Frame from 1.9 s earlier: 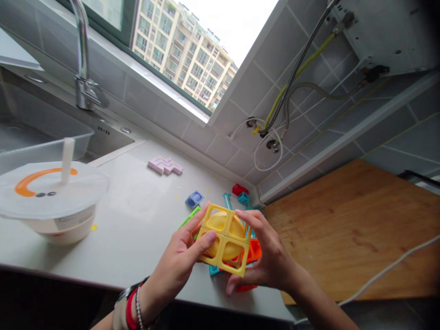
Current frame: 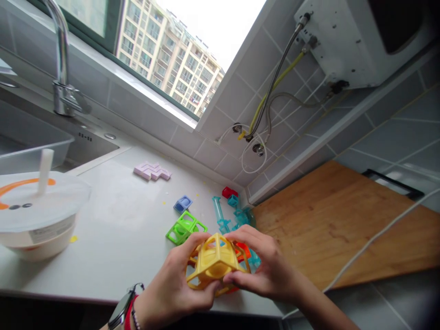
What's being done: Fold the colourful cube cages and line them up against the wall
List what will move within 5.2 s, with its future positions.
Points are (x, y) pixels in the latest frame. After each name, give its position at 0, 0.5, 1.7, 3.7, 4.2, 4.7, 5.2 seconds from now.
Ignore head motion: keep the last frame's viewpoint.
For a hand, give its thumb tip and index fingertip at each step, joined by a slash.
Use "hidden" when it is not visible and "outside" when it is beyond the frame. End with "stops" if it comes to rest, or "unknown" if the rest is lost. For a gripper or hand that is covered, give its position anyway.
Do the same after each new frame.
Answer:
yellow cube cage block: (217, 260) (216, 255) (216, 176) (216, 181) stops
left hand: (216, 284)/(215, 245) (219, 274)/(215, 240) (187, 223)/(190, 230) unknown
right hand: (226, 284)/(225, 244) (225, 276)/(221, 239) (219, 177)/(220, 171) (215, 181)/(220, 175) (216, 181)/(219, 175) stops

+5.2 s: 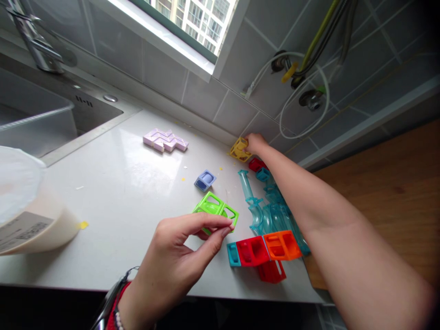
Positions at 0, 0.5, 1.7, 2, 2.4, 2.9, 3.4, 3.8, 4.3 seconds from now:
red cube cage: (254, 165) (254, 165) (252, 166) (251, 166) (252, 167) (255, 165) (274, 159) (288, 173) (257, 291)
red cube cage: (262, 166) (262, 166) (260, 164) (260, 167) (260, 166) (262, 163) (285, 154) (311, 163) (329, 287)
left hand: (227, 234)/(233, 227) (225, 255)/(247, 269) (228, 250)/(242, 256) (226, 252)/(240, 256) (224, 253)/(240, 257) (226, 249)/(240, 256) (231, 256)/(244, 266) (240, 264)/(256, 240) (252, 302)/(244, 230)
right hand: (244, 152)/(245, 142) (244, 151)/(244, 143) (260, 173)/(261, 169) (261, 175)/(256, 167) (260, 175)/(258, 163) (262, 170)/(259, 160) (278, 153)/(275, 157) (303, 167)/(291, 167) outside/(272, 235)

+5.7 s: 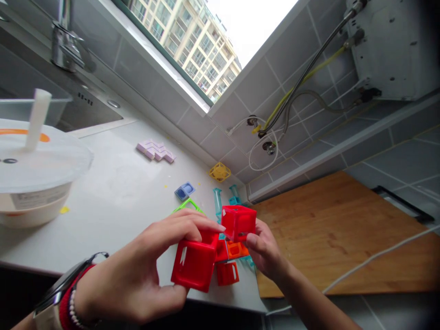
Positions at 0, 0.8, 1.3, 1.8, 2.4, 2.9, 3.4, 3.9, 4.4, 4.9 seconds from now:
red cube cage: (195, 262) (191, 213) (191, 218) (197, 227) (198, 238) (198, 232) (206, 248) (206, 257) (192, 234) (199, 183)
red cube cage: (239, 223) (233, 220) (220, 230) (225, 236) (228, 248) (222, 239) (234, 260) (234, 261) (221, 235) (220, 184)
left hand: (177, 276)/(208, 257) (204, 237)/(195, 203) (209, 246)/(205, 220) (212, 257)/(214, 238) (216, 278)/(220, 261) (215, 262)/(218, 235) (214, 278)/(233, 266) (214, 289)/(227, 287) (207, 252)/(213, 247) (189, 204)/(192, 198)
right hand: (247, 239)/(231, 219) (238, 236)/(226, 224) (219, 249)/(214, 226) (215, 262)/(221, 230) (216, 282)/(224, 252) (219, 270)/(232, 217) (224, 270)/(232, 238) (222, 282)/(231, 253) (215, 275)/(226, 219) (216, 189)/(217, 171)

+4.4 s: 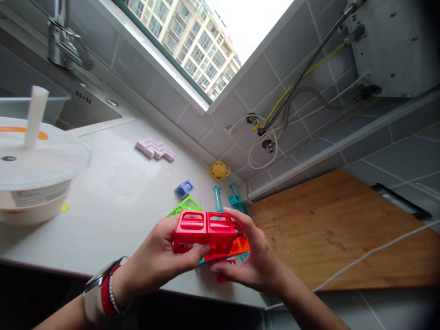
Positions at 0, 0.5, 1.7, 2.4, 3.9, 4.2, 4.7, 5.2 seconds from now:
red cube cage: (191, 231) (201, 183) (209, 165) stops
red cube cage: (220, 232) (219, 181) (216, 159) stops
left hand: (207, 249)/(212, 243) (188, 202)/(191, 195) (177, 199)/(180, 208) (180, 200)/(182, 207) (176, 198)/(179, 198) (180, 207)/(187, 204) (186, 209)/(186, 195) (223, 277)/(231, 263)
right hand: (215, 271)/(225, 215) (216, 187)/(217, 169) (222, 172)/(226, 164) (207, 163)/(215, 151) (216, 177)/(216, 168) (275, 216)/(258, 205) (228, 285)/(243, 263) (220, 287)/(239, 266)

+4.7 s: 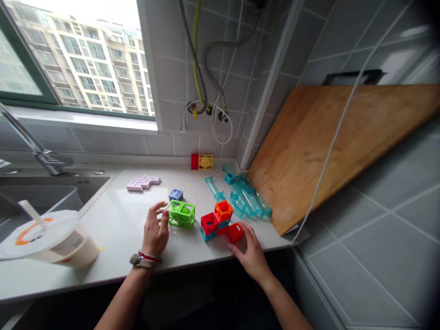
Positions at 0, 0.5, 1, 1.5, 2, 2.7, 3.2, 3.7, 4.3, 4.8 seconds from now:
red cube cage: (210, 223) (210, 223) (210, 223) (210, 224) (209, 224) (214, 229) (208, 237) (198, 238) (197, 241) (198, 230)
orange and teal cube cage stack: (225, 221) (225, 221) (225, 221) (225, 221) (223, 221) (227, 218) (221, 223) (220, 216) (219, 209) (219, 209)
left hand: (166, 212)/(165, 203) (206, 240)/(208, 228) (210, 241)/(216, 229) (200, 239)/(215, 224) (212, 234)/(214, 230) (211, 242)/(215, 242) (205, 249)/(207, 251) (196, 250)/(199, 246) (204, 252)/(197, 251) (201, 240)/(195, 239)
right hand: (234, 243)/(240, 223) (232, 248)/(239, 227) (232, 248)/(238, 228) (230, 247)/(239, 226) (225, 227)/(226, 208) (225, 229)/(226, 213) (225, 226)/(227, 213) unknown

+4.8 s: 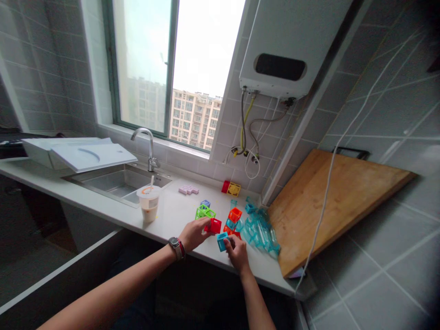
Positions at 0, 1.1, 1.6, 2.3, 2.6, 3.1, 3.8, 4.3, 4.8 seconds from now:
red cube cage: (214, 226) hidden (227, 176) stops
right hand: (223, 241)/(224, 243) (220, 243)/(221, 233) (219, 245)/(220, 232) (220, 246)/(220, 234) (219, 247)/(220, 234) (218, 247)/(220, 235) (218, 248)/(220, 236) (220, 248)/(221, 233) (221, 245)/(222, 243)

